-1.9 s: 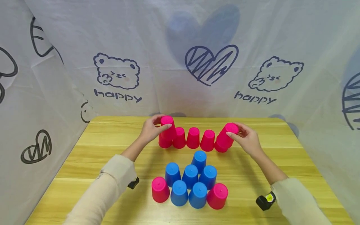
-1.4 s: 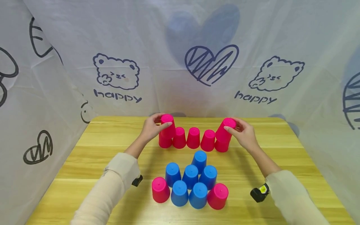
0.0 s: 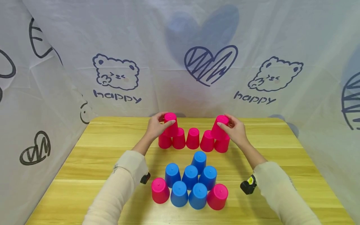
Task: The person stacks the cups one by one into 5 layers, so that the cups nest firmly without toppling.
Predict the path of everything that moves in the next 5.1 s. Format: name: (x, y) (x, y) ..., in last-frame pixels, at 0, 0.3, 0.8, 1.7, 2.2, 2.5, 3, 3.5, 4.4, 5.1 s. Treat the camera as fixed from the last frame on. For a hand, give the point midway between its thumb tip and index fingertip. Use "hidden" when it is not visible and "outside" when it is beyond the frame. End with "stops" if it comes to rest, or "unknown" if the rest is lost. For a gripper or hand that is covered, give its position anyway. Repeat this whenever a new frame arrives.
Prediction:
left hand: (170, 116) (170, 116) (168, 116) (158, 126) (155, 143) (155, 150) (158, 163) (162, 176) (164, 182) (162, 182)
right hand: (219, 118) (219, 118) (221, 118) (228, 132) (226, 146) (226, 153) (225, 164) (218, 179) (215, 186) (217, 183)

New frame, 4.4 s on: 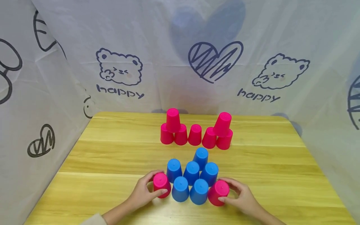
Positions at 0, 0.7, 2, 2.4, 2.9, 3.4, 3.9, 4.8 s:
pink plastic cup: (161, 185) (161, 185) (156, 162) (157, 157) (161, 152) (167, 145) (173, 139) (186, 132)
pink plastic cup: (219, 193) (222, 189) (234, 163) (233, 160) (229, 157) (224, 149) (220, 142) (209, 134)
left hand: (165, 177) (163, 177) (156, 154) (158, 150) (162, 144) (168, 138) (174, 132) (186, 125)
right hand: (216, 183) (219, 179) (233, 155) (232, 150) (227, 148) (223, 140) (219, 133) (207, 124)

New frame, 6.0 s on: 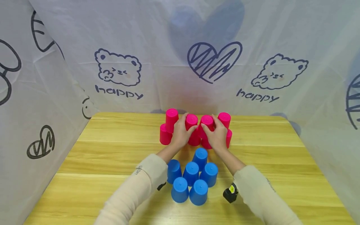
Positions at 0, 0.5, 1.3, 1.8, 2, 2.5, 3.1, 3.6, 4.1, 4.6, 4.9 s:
left hand: (191, 118) (190, 116) (191, 114) (191, 114) (191, 114) (191, 115) (193, 117) (187, 125) (180, 141) (176, 151) (176, 157)
right hand: (205, 118) (205, 117) (204, 114) (204, 114) (204, 114) (204, 113) (205, 115) (206, 127) (205, 139) (208, 149) (209, 155)

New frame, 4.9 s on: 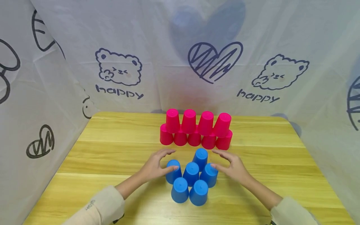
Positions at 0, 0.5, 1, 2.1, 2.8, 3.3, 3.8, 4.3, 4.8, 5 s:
blue plastic cup: (173, 171) (173, 171) (173, 171) (173, 171) (171, 163) (171, 162) (171, 156) (173, 146) (175, 137) (175, 135)
blue plastic cup: (209, 175) (209, 175) (209, 175) (210, 173) (214, 167) (215, 163) (218, 155) (218, 147) (214, 140) (213, 137)
left hand: (176, 157) (174, 162) (174, 164) (174, 164) (171, 157) (171, 154) (171, 149) (173, 140) (174, 131) (174, 128)
right hand: (209, 155) (210, 163) (209, 166) (209, 166) (213, 160) (215, 157) (217, 148) (218, 141) (215, 134) (213, 132)

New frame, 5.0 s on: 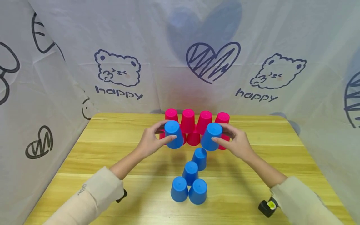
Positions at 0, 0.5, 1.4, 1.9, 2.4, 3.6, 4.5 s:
blue plastic cup: (174, 134) (176, 128) (177, 113) (179, 107) (179, 104) stops
blue plastic cup: (212, 136) (209, 126) (206, 111) (202, 106) (202, 105) (200, 105) (199, 105)
left hand: (173, 128) (175, 122) (177, 107) (178, 99) (179, 97) (179, 97) (171, 99)
right hand: (212, 131) (210, 120) (206, 105) (202, 100) (202, 99) (199, 99) (207, 100)

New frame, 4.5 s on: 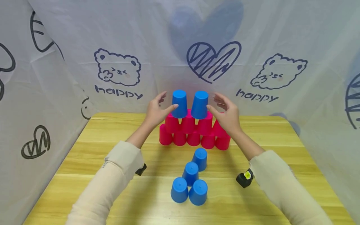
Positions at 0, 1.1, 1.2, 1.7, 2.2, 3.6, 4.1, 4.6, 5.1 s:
blue plastic cup: (200, 159) (200, 159) (200, 159) (200, 159) (200, 159) (200, 159) (202, 158) (205, 156) (208, 153)
left hand: (171, 99) (159, 118) (159, 120) (163, 134) (171, 151) (177, 180) (179, 181) stops
right hand: (208, 100) (205, 130) (204, 132) (200, 143) (199, 149) (199, 153) (202, 151) (204, 149) (208, 145)

